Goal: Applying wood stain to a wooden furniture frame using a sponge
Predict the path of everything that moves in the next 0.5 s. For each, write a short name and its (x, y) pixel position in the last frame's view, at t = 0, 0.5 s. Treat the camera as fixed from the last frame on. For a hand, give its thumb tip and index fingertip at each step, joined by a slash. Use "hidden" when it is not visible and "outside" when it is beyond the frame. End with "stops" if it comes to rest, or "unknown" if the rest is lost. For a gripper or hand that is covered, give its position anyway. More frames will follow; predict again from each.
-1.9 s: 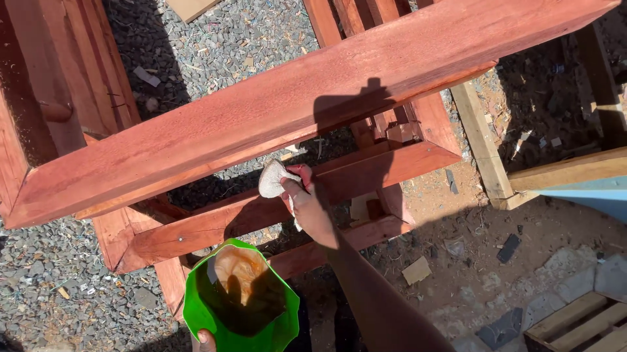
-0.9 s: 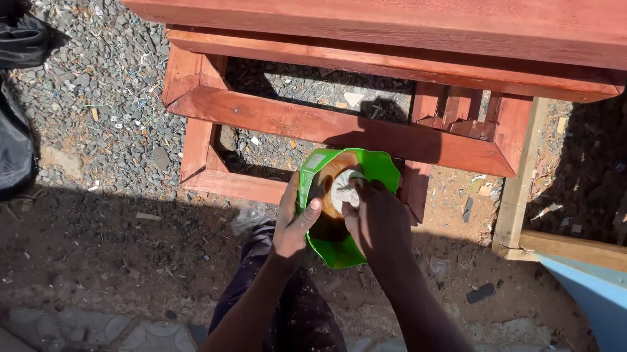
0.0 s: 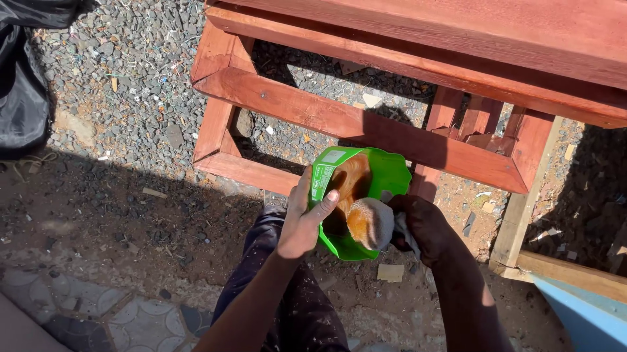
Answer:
white cloth-wrapped sponge pad: (371, 223) (361, 249)
left hand: (336, 191)/(307, 164) (333, 179)/(308, 161)
right hand: (397, 205)/(385, 214) (365, 209)/(354, 207)

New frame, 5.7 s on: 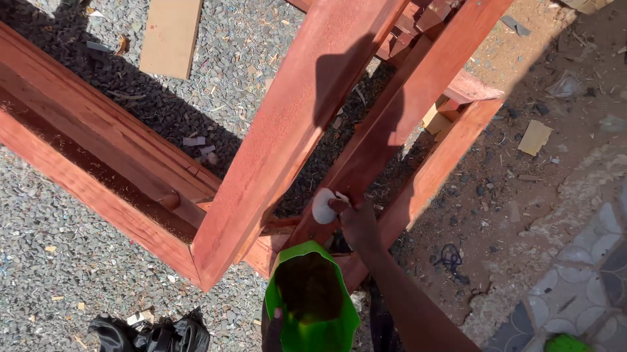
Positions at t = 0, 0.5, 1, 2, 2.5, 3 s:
green cut plastic container of stain: hidden (329, 324) (355, 324) (364, 332) (367, 338) (355, 349)
white cloth-wrapped sponge pad: (326, 205) (348, 333) (349, 298) outside outside outside
right hand: (335, 205)/(337, 194) (352, 346)/(357, 315) (341, 320)/(352, 288) outside outside outside

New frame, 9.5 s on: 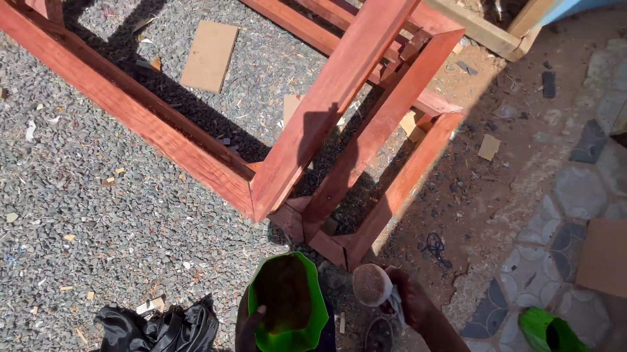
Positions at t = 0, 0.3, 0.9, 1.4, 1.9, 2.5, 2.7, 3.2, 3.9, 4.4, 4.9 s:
green cut plastic container of stain: hidden (349, 320) outside outside outside hidden hidden hidden outside hidden hidden
white cloth-wrapped sponge pad: (372, 286) (438, 342) hidden hidden outside outside outside outside hidden outside outside
right hand: (385, 278)/(379, 286) outside unknown

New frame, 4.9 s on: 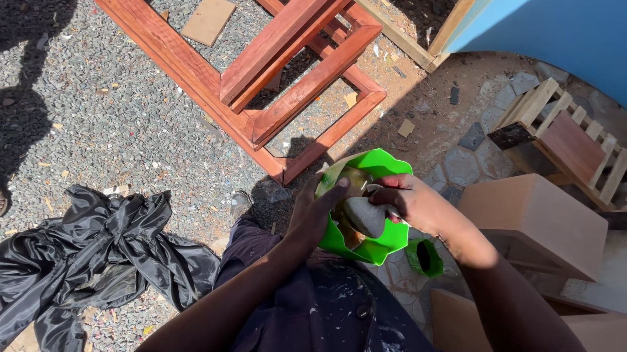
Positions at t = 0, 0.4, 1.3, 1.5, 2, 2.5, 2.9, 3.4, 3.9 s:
green cut plastic container of stain: (364, 205) (363, 192) (321, 117) (309, 94) (296, 65) (302, 57) (341, 91) (392, 143) (411, 180)
white cloth-wrapped sponge pad: (365, 215) (370, 227) (337, 140) (321, 105) (301, 93) (307, 93) (346, 139) (394, 183) (442, 200)
left hand: (359, 169)/(333, 167) (356, 155)/(328, 160) (319, 81)/(302, 102) (305, 49)/(294, 80) (295, 27)/(289, 55) (295, 13)/(284, 44) (335, 62)/(318, 78) (391, 110)/(364, 122) (400, 151)/(396, 151)
right hand: (371, 194)/(372, 205) (371, 198)/(359, 197) (312, 120)/(317, 132) (302, 82)/(309, 97) (292, 76)/(297, 82) (320, 75)/(317, 84) (335, 115)/(343, 125) (386, 156)/(391, 166) (468, 200)/(453, 206)

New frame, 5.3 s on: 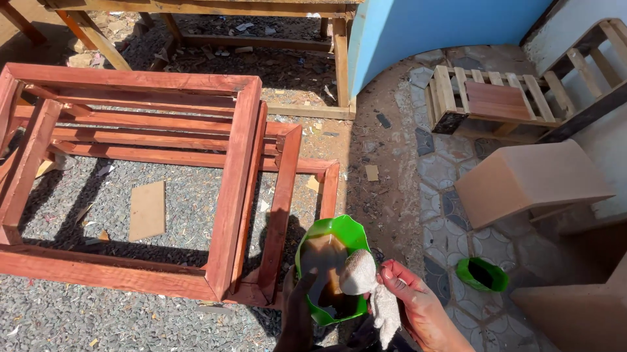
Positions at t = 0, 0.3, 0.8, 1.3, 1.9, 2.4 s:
green cut plastic container of stain: (333, 269) (344, 233) (332, 204) (305, 189) (298, 135) (290, 133)
white cloth-wrapped sponge pad: (360, 274) (370, 229) (370, 167) (346, 138) (308, 87) (304, 115)
left hand: (314, 273)/(308, 257) (327, 237)/(323, 231) (320, 216)/(302, 224) (292, 202)/(286, 199) (295, 145)/(282, 154) (287, 141)/(273, 150)
right hand: (383, 272)/(378, 271) (386, 225)/(384, 224) (390, 166)/(371, 163) (351, 128)/(333, 139) (309, 70)/(300, 88) (309, 106)/(304, 109)

